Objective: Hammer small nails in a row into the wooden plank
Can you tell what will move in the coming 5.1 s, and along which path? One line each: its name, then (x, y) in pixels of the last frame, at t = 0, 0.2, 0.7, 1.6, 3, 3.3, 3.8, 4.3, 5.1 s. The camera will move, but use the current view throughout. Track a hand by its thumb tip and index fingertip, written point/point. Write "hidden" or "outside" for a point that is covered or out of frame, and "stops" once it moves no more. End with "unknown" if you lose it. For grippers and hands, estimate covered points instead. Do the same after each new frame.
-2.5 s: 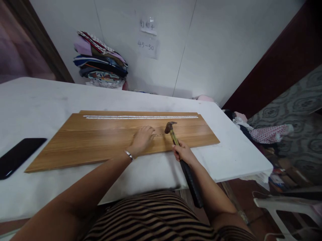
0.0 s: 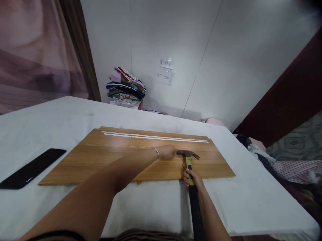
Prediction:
claw hammer with yellow and black handle: (192, 185) (193, 186) (192, 189) (187, 191) stops
left hand: (170, 158)/(173, 159) (171, 157)/(173, 156) (153, 163)/(151, 167) (146, 168)/(146, 169) stops
right hand: (186, 169)/(183, 167) (185, 169)/(183, 166) (184, 172)/(187, 172) (176, 172)/(180, 172) (175, 173)/(178, 172) (175, 173)/(179, 172) (175, 172)/(179, 173) (173, 171)/(176, 170) (174, 172)/(177, 172)

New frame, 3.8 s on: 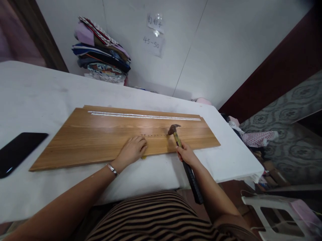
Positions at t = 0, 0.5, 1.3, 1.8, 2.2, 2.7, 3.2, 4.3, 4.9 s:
right hand: (175, 147)/(178, 147) (174, 146)/(175, 145) (174, 146)/(177, 146) (174, 146)/(176, 145) (175, 146)/(177, 145) (173, 146)/(173, 145) (174, 146)/(175, 144) (173, 146)/(172, 142) (173, 147)/(172, 143)

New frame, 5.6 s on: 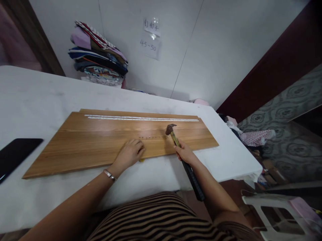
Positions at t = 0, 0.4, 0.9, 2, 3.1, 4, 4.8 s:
claw hammer with yellow and black handle: (183, 159) (185, 160) (184, 163) (182, 161) (185, 160) hidden (184, 147)
left hand: (144, 148)/(143, 150) (144, 148)/(143, 150) (144, 148)/(143, 150) (144, 149)/(143, 151) (144, 148)/(143, 150) (143, 150)/(142, 152) (141, 151)/(137, 156)

